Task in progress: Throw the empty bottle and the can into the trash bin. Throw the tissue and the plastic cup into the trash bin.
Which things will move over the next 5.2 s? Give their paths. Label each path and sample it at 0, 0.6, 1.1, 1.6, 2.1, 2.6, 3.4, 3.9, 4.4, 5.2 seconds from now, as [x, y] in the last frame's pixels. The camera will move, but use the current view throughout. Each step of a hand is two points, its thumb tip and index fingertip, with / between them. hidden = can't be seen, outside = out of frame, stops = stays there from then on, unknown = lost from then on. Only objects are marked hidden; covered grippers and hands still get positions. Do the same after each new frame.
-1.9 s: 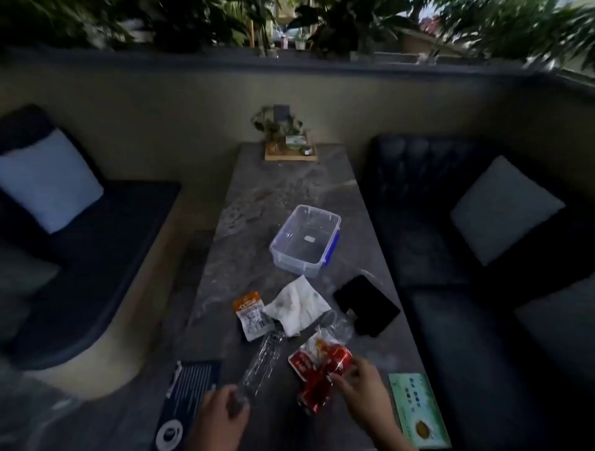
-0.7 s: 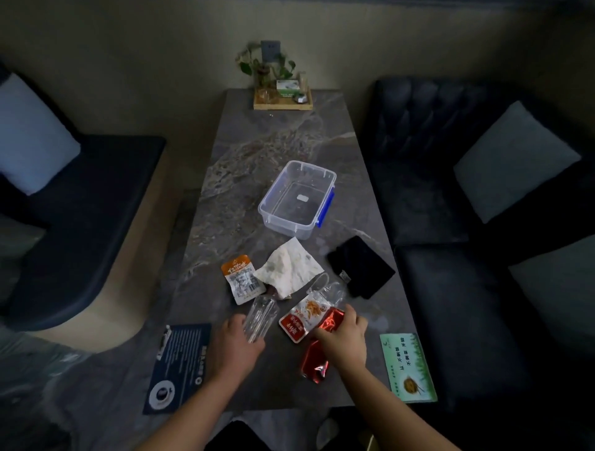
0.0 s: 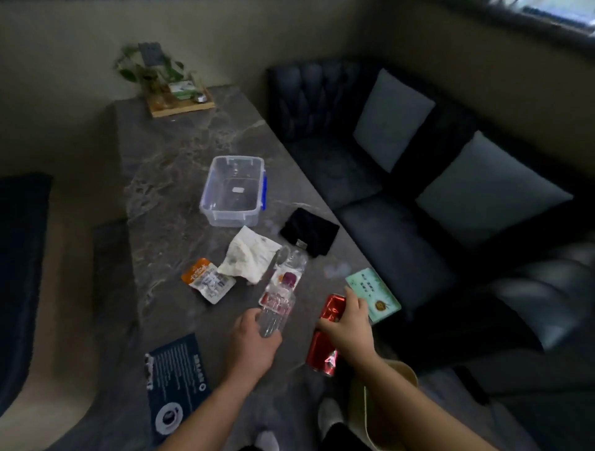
clear plastic bottle with purple cap: [278, 305] [387, 353] [412, 379] [393, 382] [386, 386] [389, 388] stops
red soda can: [327, 335] [418, 393] [443, 428] [410, 427] [393, 424] [389, 432] [377, 421] stops
left hand: [277, 331]/[265, 314] [383, 373]/[370, 347] [411, 398]/[398, 382] [391, 397]/[385, 385] [383, 397]/[376, 380] [387, 401]/[383, 388] [386, 402]/[383, 391] [405, 402]/[398, 387] [395, 401]/[382, 379] [272, 321]/[264, 303]
right hand: [316, 319]/[347, 285] [414, 375]/[450, 350] [439, 409]/[462, 383] [406, 410]/[424, 397] [391, 404]/[405, 400] [388, 409]/[398, 406] [393, 416]/[398, 404] [419, 412]/[419, 396] [416, 385]/[413, 363] [303, 304]/[303, 288]

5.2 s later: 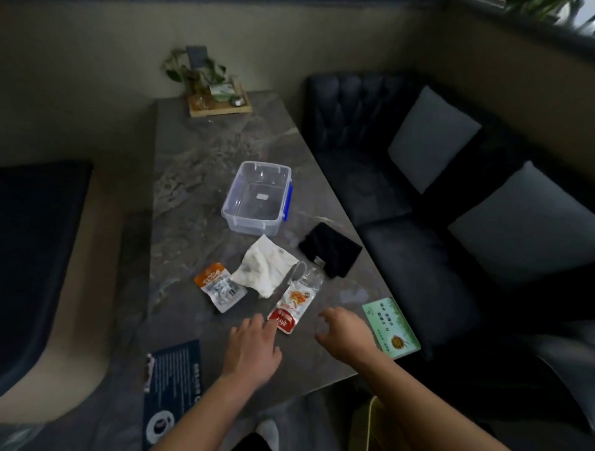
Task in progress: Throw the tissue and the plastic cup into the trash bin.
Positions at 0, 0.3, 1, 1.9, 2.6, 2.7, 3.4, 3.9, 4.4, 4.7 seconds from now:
white tissue: [264, 266] [264, 266] [268, 265] [354, 322] [416, 444] [404, 440] [393, 428] [393, 428] [393, 428] hidden
clear plastic cup: [308, 275] [308, 275] [305, 275] [382, 368] outside outside hidden hidden hidden hidden
left hand: [279, 343]/[274, 322] [281, 328]/[274, 306] [261, 283]/[260, 281] [341, 323]/[344, 319] [408, 450]/outside [402, 450]/outside outside outside outside outside
right hand: [314, 330]/[316, 312] [312, 307]/[315, 288] [307, 287]/[304, 259] [367, 366]/[391, 342] outside outside outside outside outside outside

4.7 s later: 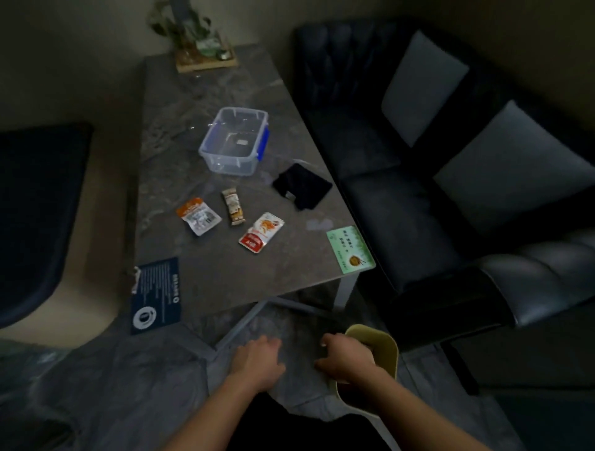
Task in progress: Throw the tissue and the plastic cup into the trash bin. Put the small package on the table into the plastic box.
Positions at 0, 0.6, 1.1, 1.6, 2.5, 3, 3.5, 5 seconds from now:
orange and white snack packet: [199, 216] [199, 216] [199, 216] [199, 214] [223, 173] [235, 152] stops
red and white snack packet: [261, 232] [261, 232] [261, 232] [257, 243] [260, 195] [262, 164] [243, 151] [226, 147]
brown wrapped snack bar: [233, 206] [233, 206] [233, 206] [233, 206] [233, 206] [233, 206] [233, 206] [238, 140]
left hand: [283, 362]/[276, 345] [223, 298]/[219, 288] [224, 241]/[218, 233] [216, 225]/[208, 209] [186, 182]/[188, 176] [223, 152]/[224, 146] [225, 221]/[223, 208] [231, 218]/[225, 211]
right hand: [316, 361]/[322, 348] [260, 287]/[265, 278] [259, 234]/[259, 225] [260, 234]/[244, 222] [254, 185]/[256, 182] [253, 146]/[259, 146] [244, 136]/[243, 133] [233, 128]/[232, 126]

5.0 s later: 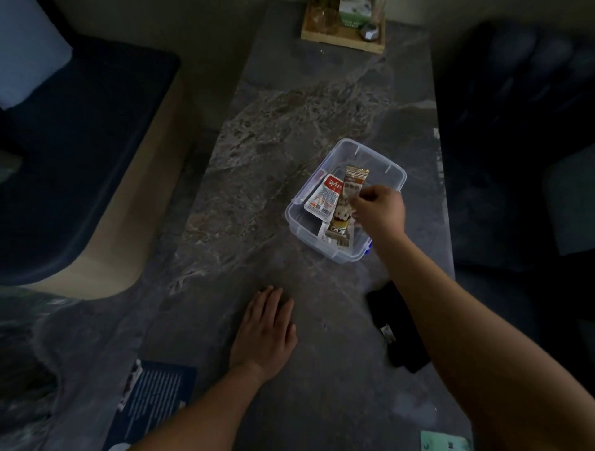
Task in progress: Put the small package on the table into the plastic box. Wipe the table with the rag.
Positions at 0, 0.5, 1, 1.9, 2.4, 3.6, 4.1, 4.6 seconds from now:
black rag: [402, 325] [402, 325] [412, 318] [356, 446] [323, 438] [227, 409] [233, 383] [267, 390]
left hand: [290, 327]/[285, 304] [292, 329]/[286, 304] [292, 330]/[286, 304] [288, 329]/[287, 305] [203, 398]/[189, 357] [174, 406]/[181, 367] [172, 407]/[179, 366] [186, 399]/[182, 362]
right hand: [351, 197]/[351, 198] [381, 233]/[384, 226] [391, 322]/[402, 296] outside/[335, 402] [281, 430]/[298, 379] [198, 392]/[211, 351] [213, 376]/[212, 338] [240, 377]/[252, 337]

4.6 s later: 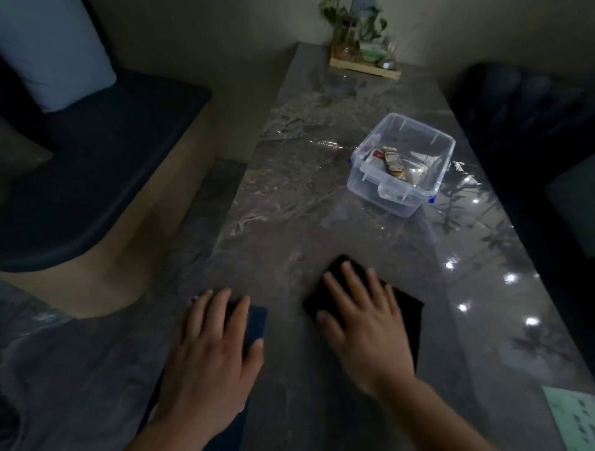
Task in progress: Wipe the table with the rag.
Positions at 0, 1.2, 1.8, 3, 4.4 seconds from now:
black rag: [365, 312] [351, 224] [337, 228] [527, 398] [479, 343]
left hand: [257, 337]/[244, 305] [302, 278]/[284, 247] [302, 278]/[282, 248] [398, 286]/[388, 254] [398, 287]/[387, 254]
right hand: [322, 313]/[326, 275] [320, 205]/[329, 189] [304, 225]/[304, 204] [467, 358]/[485, 326] [432, 336]/[437, 299]

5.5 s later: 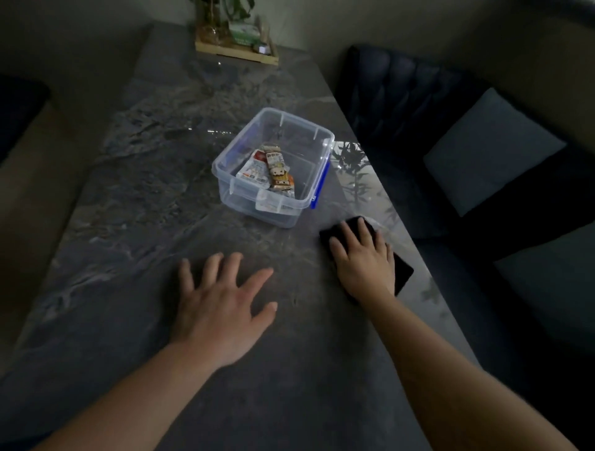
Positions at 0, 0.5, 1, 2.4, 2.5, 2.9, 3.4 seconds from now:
black rag: [365, 258] [353, 229] [383, 234] [205, 342] [247, 379] [322, 370] [372, 240]
left hand: [278, 300]/[269, 261] [270, 303]/[265, 265] [271, 301]/[266, 263] [127, 376]/[123, 324] [124, 378]/[124, 323] [248, 297]/[243, 259] [271, 282]/[259, 249]
right hand: [333, 238]/[342, 218] [320, 215]/[326, 196] [350, 225]/[357, 206] [145, 373]/[151, 316] [199, 423]/[195, 361] [282, 410]/[274, 353] [341, 238]/[345, 213]

